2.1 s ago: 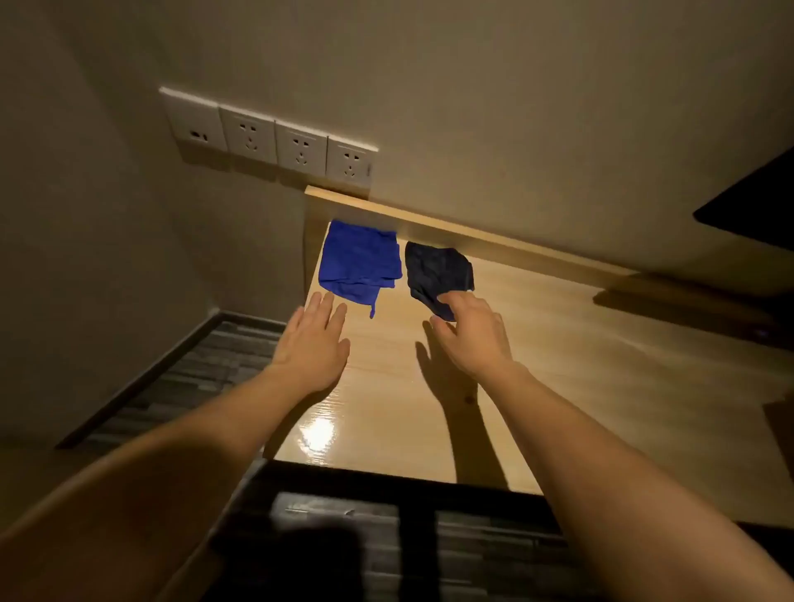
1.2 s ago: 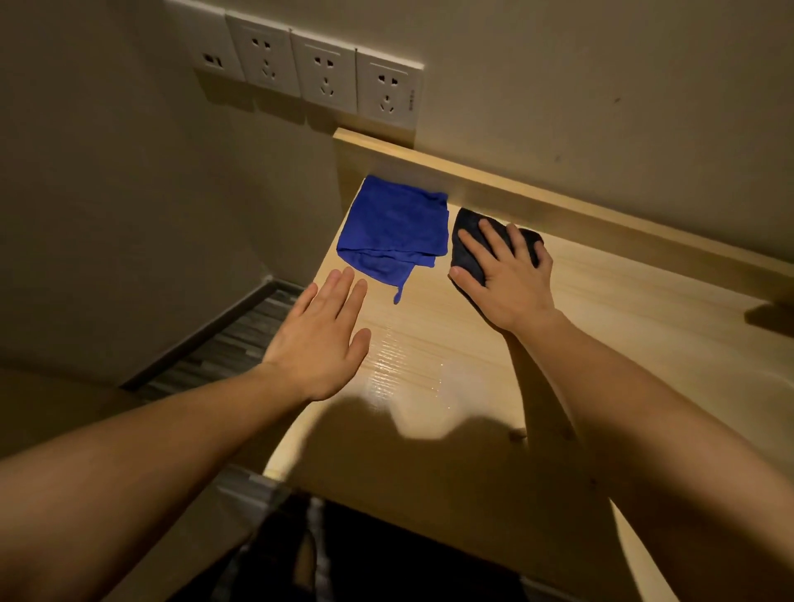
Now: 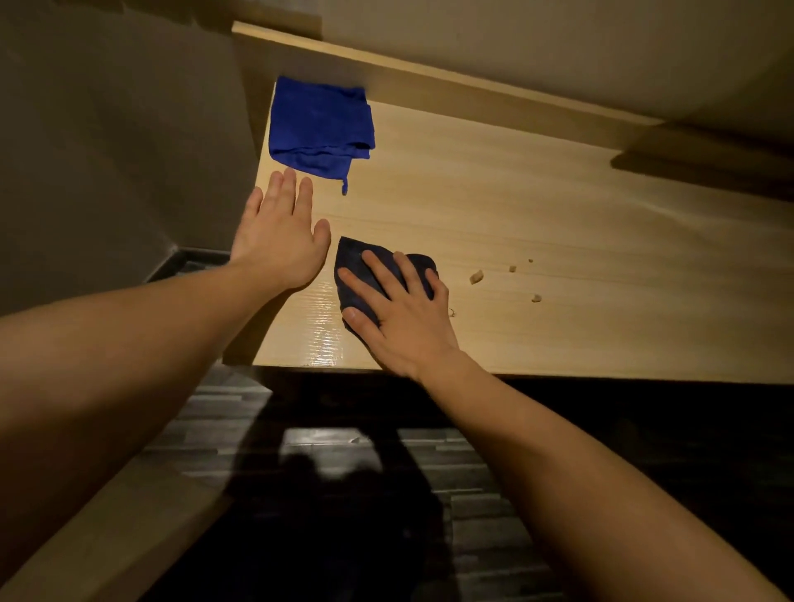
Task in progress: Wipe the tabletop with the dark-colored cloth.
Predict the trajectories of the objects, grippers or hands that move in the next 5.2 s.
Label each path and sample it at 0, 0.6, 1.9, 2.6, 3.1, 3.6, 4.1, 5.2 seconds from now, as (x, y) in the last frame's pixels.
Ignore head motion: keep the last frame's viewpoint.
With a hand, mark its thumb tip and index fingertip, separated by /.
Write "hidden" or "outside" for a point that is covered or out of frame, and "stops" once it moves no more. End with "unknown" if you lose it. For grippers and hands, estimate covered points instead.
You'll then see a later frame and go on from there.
dark navy cloth: (382, 283) (359, 356) (459, 125) (461, 210) (464, 300) (462, 368) (551, 213) (524, 185)
left hand: (324, 214)/(302, 175) (322, 216)/(313, 185) (397, 225)/(376, 184) (400, 223)/(376, 183) (399, 224)/(376, 186) (438, 231)/(420, 200) (449, 239)/(424, 201) (453, 235)/(427, 196)
right hand: (351, 306)/(347, 268) (335, 387)/(336, 354) (435, 143)/(423, 120) (438, 229)/(423, 201) (439, 326)/(422, 289) (448, 402)/(430, 368) (549, 208)/(536, 200) (509, 204)/(489, 183)

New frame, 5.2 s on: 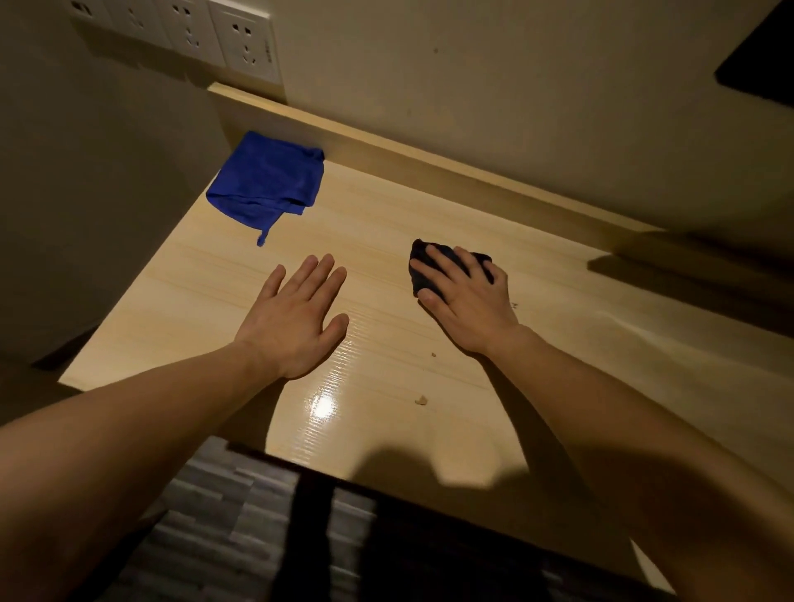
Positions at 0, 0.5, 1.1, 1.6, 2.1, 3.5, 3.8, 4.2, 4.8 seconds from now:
dark navy cloth: (448, 271) (407, 387) (364, 497) (515, 308) (514, 235) (461, 522) (563, 410) (563, 269) (561, 288)
left hand: (344, 308)/(339, 262) (344, 308)/(338, 261) (389, 317)/(381, 274) (416, 325)/(402, 277) (418, 322)/(403, 276) (479, 341)/(460, 294) (484, 344)/(461, 293) stops
right hand: (424, 287)/(418, 260) (383, 414)/(376, 373) (358, 495)/(356, 463) (514, 297)/(508, 286) (493, 249)/(487, 227) (462, 520)/(444, 490) (578, 399)/(554, 379) (559, 260)/(552, 245) (536, 304)/(527, 273)

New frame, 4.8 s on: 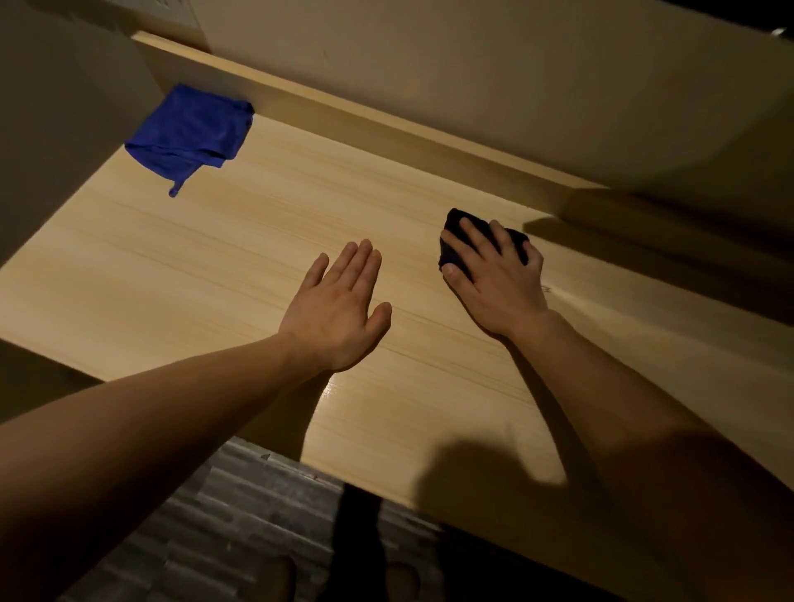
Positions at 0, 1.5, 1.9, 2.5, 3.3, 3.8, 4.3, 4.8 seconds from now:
dark navy cloth: (480, 246) (482, 376) (529, 236) (531, 253) (500, 420) (464, 475) (360, 316) (294, 201)
left hand: (387, 297)/(372, 246) (404, 315)/(395, 255) (403, 312)/(396, 252) (403, 312)/(396, 254) (402, 314)/(394, 254) (391, 303)/(387, 251) (363, 294)/(402, 298) (256, 137)/(282, 147)
right hand: (450, 262)/(449, 231) (481, 373)/(470, 349) (521, 238)/(523, 221) (507, 269)/(506, 238) (466, 453)/(469, 401) (439, 517)/(448, 469) (325, 360)/(353, 281) (303, 170)/(307, 163)

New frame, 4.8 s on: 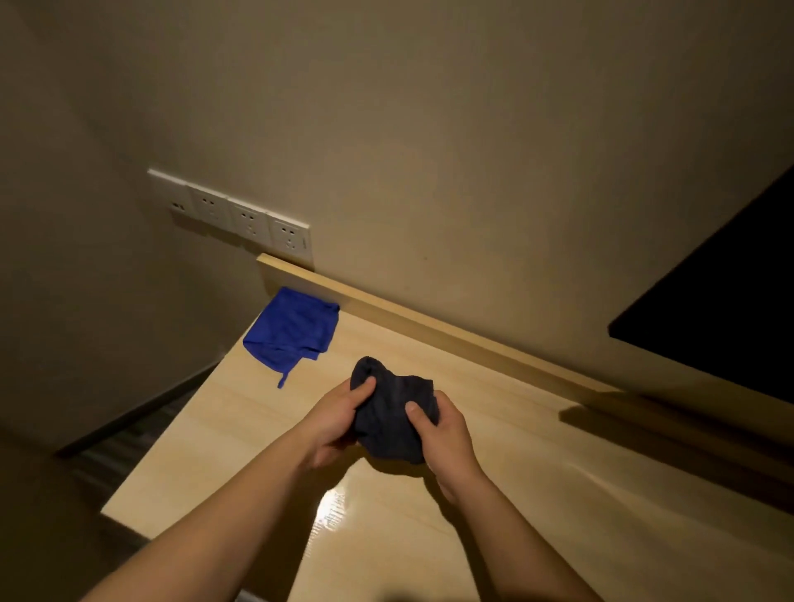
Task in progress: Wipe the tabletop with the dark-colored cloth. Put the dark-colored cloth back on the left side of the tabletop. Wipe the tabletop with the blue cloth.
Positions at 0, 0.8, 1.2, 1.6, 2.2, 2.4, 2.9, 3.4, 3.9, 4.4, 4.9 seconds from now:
dark navy cloth: (392, 413) (363, 351) stops
bright blue cloth: (292, 329) (296, 325) (290, 333) (258, 380) (191, 478) (188, 495) (305, 411) (327, 410) (288, 494) (276, 561) (428, 387)
left hand: (376, 376)/(389, 376) (313, 328)/(318, 300) (312, 344)/(318, 308) (278, 393)/(289, 351) (206, 494)/(229, 440) (193, 509)/(213, 467) (312, 407)/(324, 386) (345, 424)/(348, 379) (305, 515)/(317, 457) (277, 578)/(294, 544) (449, 400)/(446, 359)
right hand: (409, 400)/(408, 391) (350, 422)/(388, 396) (350, 425)/(387, 399) (351, 428)/(387, 400) (359, 493)/(394, 455) (364, 509)/(398, 470) (365, 508)/(399, 469) (367, 507)/(402, 468) (366, 509)/(399, 469) (379, 513)/(398, 478) (438, 518)/(449, 483)

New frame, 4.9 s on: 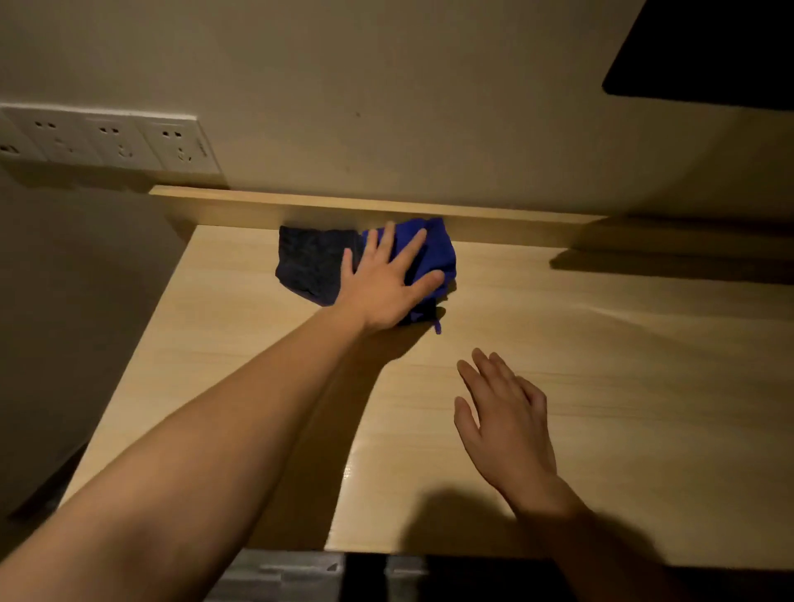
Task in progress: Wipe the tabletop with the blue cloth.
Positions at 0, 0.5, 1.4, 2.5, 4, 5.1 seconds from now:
bright blue cloth: (409, 264) (406, 276) (396, 347) (362, 550) (454, 320) (455, 529)
left hand: (438, 269)/(419, 233) (288, 341)/(275, 305) (288, 340)/(273, 302) (359, 357)/(347, 320) (369, 362)/(348, 319) (423, 361)/(398, 325)
right hand: (463, 398)/(463, 362) (383, 258)/(387, 234) (346, 358)/(364, 303) (340, 558)/(340, 540) (411, 321)/(424, 284) (436, 553)/(430, 515)

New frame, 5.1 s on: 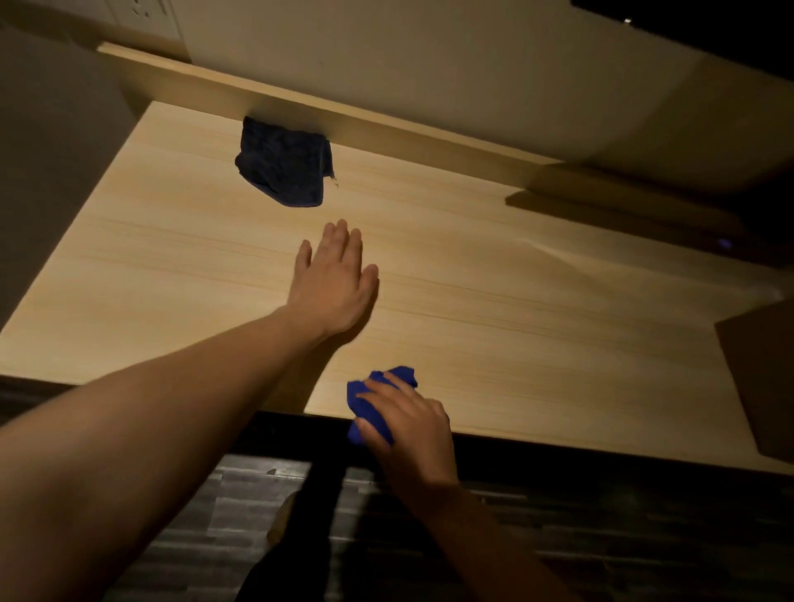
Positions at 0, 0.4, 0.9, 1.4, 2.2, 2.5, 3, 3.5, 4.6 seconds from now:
bright blue cloth: (378, 401) (462, 292) (457, 206) (455, 255) (449, 382) (452, 403) (518, 252) (514, 229) (534, 379)
left hand: (371, 261)/(352, 228) (392, 273)/(361, 230) (394, 272)/(366, 228) (394, 272)/(364, 228) (396, 275)/(364, 231) (396, 273)/(364, 230) (395, 274)/(364, 229) (395, 272)/(362, 229) (501, 289)/(481, 247)
right hand: (358, 413)/(359, 392) (458, 269)/(452, 265) (421, 196)/(433, 170) (417, 251)/(426, 216) (417, 381)/(416, 339) (446, 393)/(430, 376) (509, 228)/(505, 222) (480, 221)/(489, 192) (498, 387)/(506, 340)

